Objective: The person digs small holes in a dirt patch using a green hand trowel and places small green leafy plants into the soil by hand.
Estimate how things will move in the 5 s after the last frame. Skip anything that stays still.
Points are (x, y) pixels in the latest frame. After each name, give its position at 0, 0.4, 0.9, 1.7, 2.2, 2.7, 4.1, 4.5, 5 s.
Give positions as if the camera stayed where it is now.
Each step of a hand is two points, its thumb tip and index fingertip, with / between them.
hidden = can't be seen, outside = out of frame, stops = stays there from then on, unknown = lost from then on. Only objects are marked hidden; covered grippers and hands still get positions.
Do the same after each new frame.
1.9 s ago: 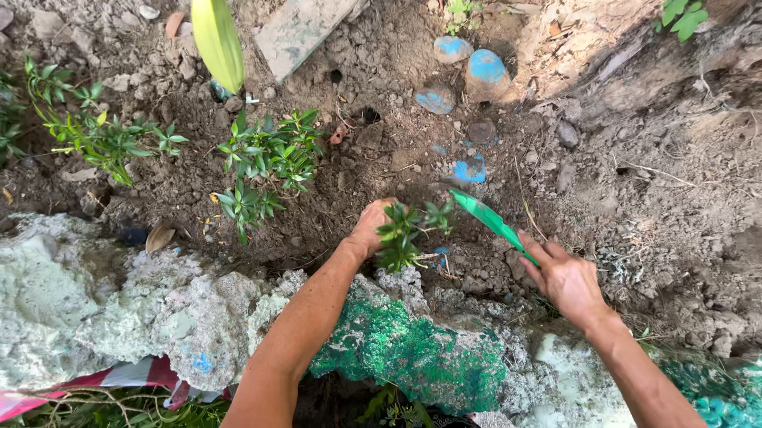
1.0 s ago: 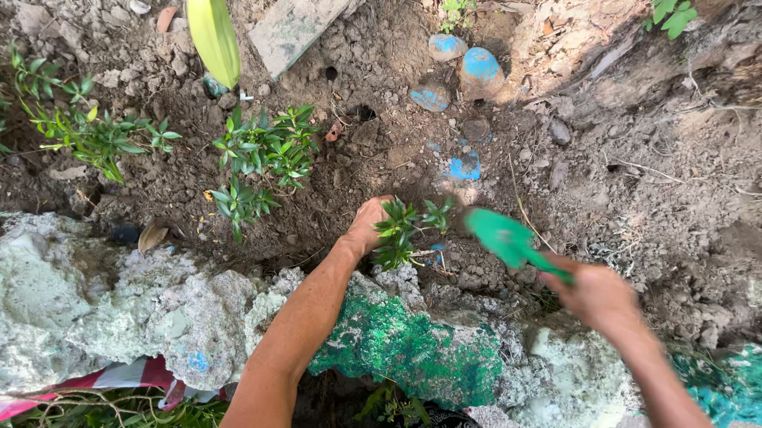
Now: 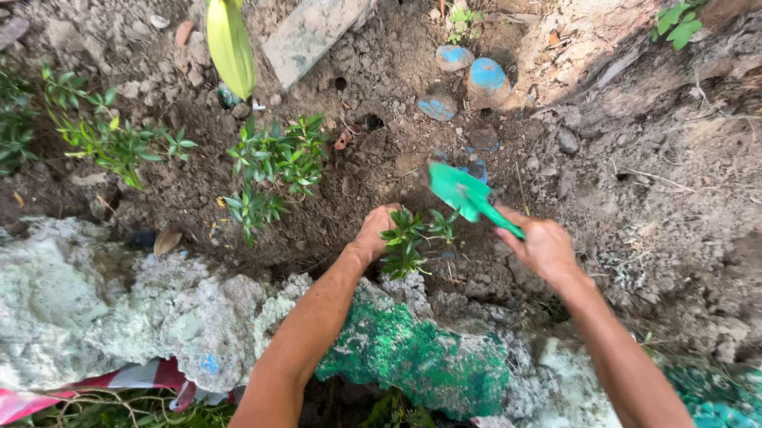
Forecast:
green hand trowel: (472, 199) (495, 224) (499, 234) (463, 266) (446, 270) (483, 258) (429, 191) (541, 249) (527, 271)
left hand: (406, 231)/(410, 226) (399, 234)/(401, 231) (403, 231)/(404, 230) (405, 219)/(404, 219) (404, 224)/(403, 213) (404, 213)/(402, 234) (372, 173)/(366, 172) (378, 221)/(389, 209) (393, 246)/(392, 236)
right hand: (500, 234)/(501, 208) (530, 266)/(523, 233) (535, 274)/(525, 241) (511, 301)/(489, 284) (503, 309)/(465, 280) (509, 296)/(503, 266) (456, 219)/(449, 193) (578, 305)/(571, 272) (572, 316)/(562, 284)

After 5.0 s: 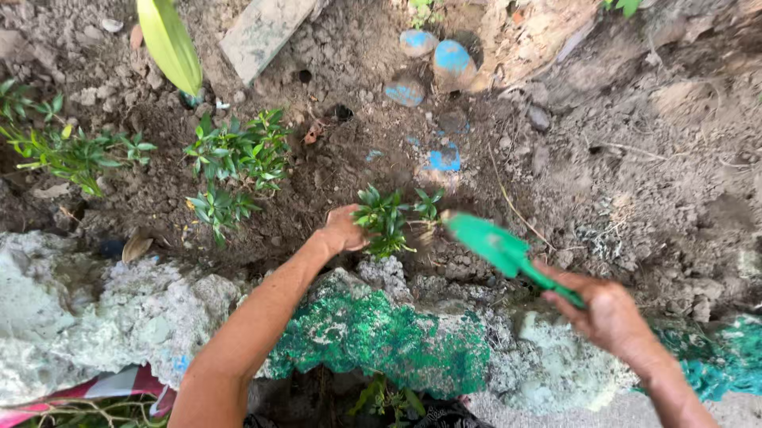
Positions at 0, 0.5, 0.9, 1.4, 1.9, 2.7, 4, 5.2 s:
green hand trowel: (507, 253) (518, 242) (505, 243) (497, 227) (484, 236) (463, 236) (461, 268) (461, 268)
dark green leafy seedling: (389, 219) (388, 221) (387, 217) (368, 223) stops
left hand: (377, 236)/(377, 226) (370, 230)/(364, 225) (364, 233)/(364, 218) (372, 207)/(367, 200) (358, 251)/(352, 228) (310, 227)/(302, 213) outside (443, 218)/(450, 195)
right hand: (551, 295)/(542, 264) (555, 289)/(549, 261) (540, 287)/(532, 261) (518, 268)/(515, 240) (500, 270)/(498, 240) (488, 274)/(471, 244) (71, 400)/(61, 408) (577, 273)/(563, 257)

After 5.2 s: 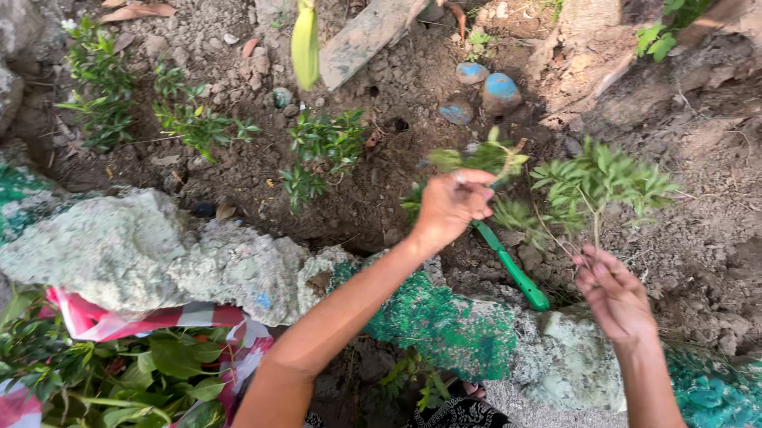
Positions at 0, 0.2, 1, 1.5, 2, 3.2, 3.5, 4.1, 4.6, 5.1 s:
leafy cutting with a white flower: (479, 160) (501, 151) (467, 161) stops
large branched cutting with light green leaves: (601, 184) (608, 155) (576, 206) stops
thin dark-leaved cutting: outside outside outside (2, 354) outside (517, 151) (563, 155) (611, 236) (665, 275) hidden
left hand: (487, 195)/(494, 175) (527, 216)/(539, 193) (365, 202)/(365, 188) (354, 213)/(355, 199) (334, 201)/(340, 189) (467, 207)/(467, 186) (512, 206)/(508, 198) (542, 206)/(542, 204) (544, 226)/(538, 228) (568, 270)/(569, 261)
right hand: (601, 264)/(588, 250) (557, 229)/(557, 216) (269, 355)/(271, 341) (110, 390)/(40, 372) (92, 386)/(17, 391) (525, 204)/(531, 180) (525, 209)/(518, 202) (560, 240)/(559, 226) (595, 273)/(588, 272) (586, 257)/(587, 260)

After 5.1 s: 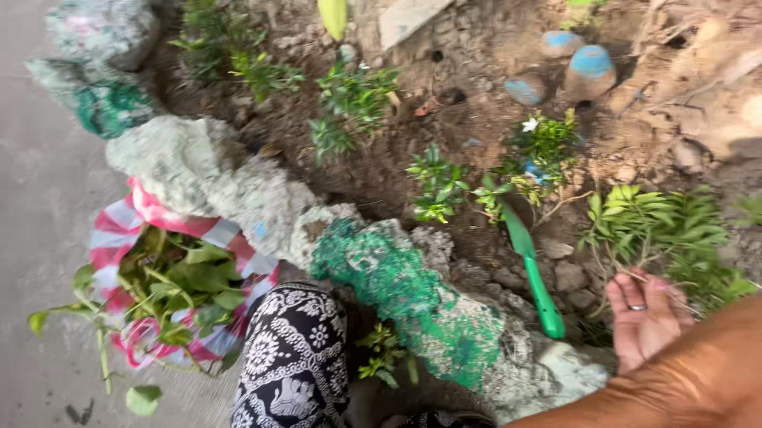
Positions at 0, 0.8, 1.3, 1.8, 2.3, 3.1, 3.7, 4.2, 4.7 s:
large branched cutting with light green leaves: (649, 226) (649, 226) (649, 226) (674, 220) outside outside outside outside outside
small bushy yellow-green cutting: hidden (637, 197) (644, 197) (660, 159) (678, 173) outside (741, 316) stops
left hand: (634, 295)/(638, 285) (648, 237)/(646, 226) (643, 251)/(649, 239) (631, 211)/(625, 211) (664, 229)/(659, 230) (731, 290)/(754, 267) (727, 288)/(716, 292) (719, 272)/(714, 269) (726, 274)/(727, 282)
right hand: (664, 287)/(663, 291) (636, 247)/(635, 241) (655, 251)/(642, 243) (656, 264)/(670, 279) outside outside outside outside (760, 266)/outside

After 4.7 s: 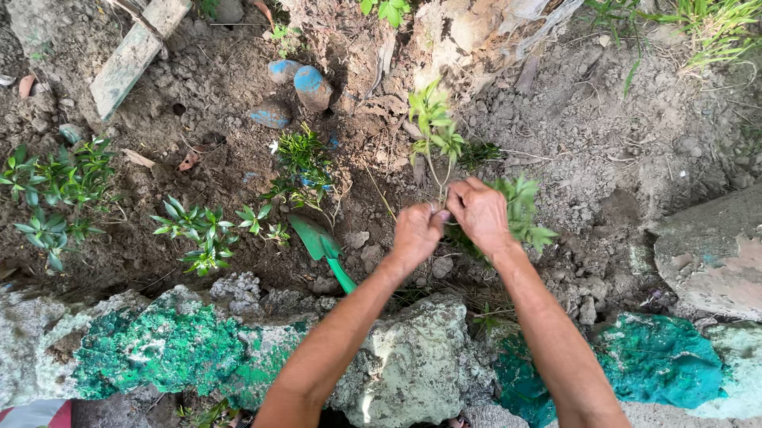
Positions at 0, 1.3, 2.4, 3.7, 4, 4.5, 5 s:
green hand trowel: (330, 257) (330, 257) (330, 257) (330, 257) (330, 257) (347, 264) (375, 265)
leafy cutting with a white flower: (302, 165) (302, 165) (296, 182) (385, 190) (387, 174) (405, 160) (392, 162)
large branched cutting with light green leaves: (512, 208) (469, 188) (530, 129) stops
small light green sprig: (433, 124) (362, 136) (403, 144) stops
left hand: (441, 214)/(446, 219) (389, 206)/(394, 207) (347, 201)/(361, 201) (392, 246)/(378, 241) (378, 224)/(370, 223) (391, 190)/(379, 188) (370, 193)/(367, 194)
right hand: (453, 198)/(457, 197) (452, 239)/(446, 231) (368, 230)/(371, 211) (381, 241)/(376, 240) (377, 259)/(382, 262) (377, 296)/(355, 265) (429, 285)/(396, 268)

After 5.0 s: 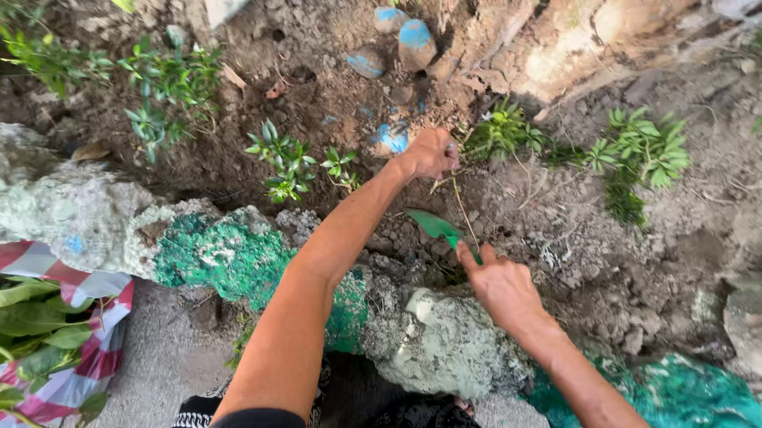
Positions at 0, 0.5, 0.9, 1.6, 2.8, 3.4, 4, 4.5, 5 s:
green hand trowel: (448, 234) (487, 241) (538, 246) (505, 200) (477, 199) (429, 236) (574, 239) (529, 203) (536, 207)
leafy cutting with a white flower: (493, 138) (488, 137) (482, 142) (488, 125) (443, 100) (467, 123) (529, 199) (519, 179) (519, 179)
left hand: (456, 163)/(452, 163) (434, 171)/(431, 171) (431, 178)/(431, 178) (433, 178)/(437, 175) (428, 167)/(428, 167) (421, 177)/(424, 177) (453, 228)/(483, 210) (445, 198)/(459, 187) (470, 145)/(467, 133)
right hand: (495, 271)/(466, 244) (528, 280)/(501, 248) (572, 267)/(571, 249) (557, 164)/(552, 166) (484, 192)/(491, 197) (392, 281)/(413, 277) (535, 223)/(546, 234) (505, 192)/(510, 188) (513, 194)/(516, 191)

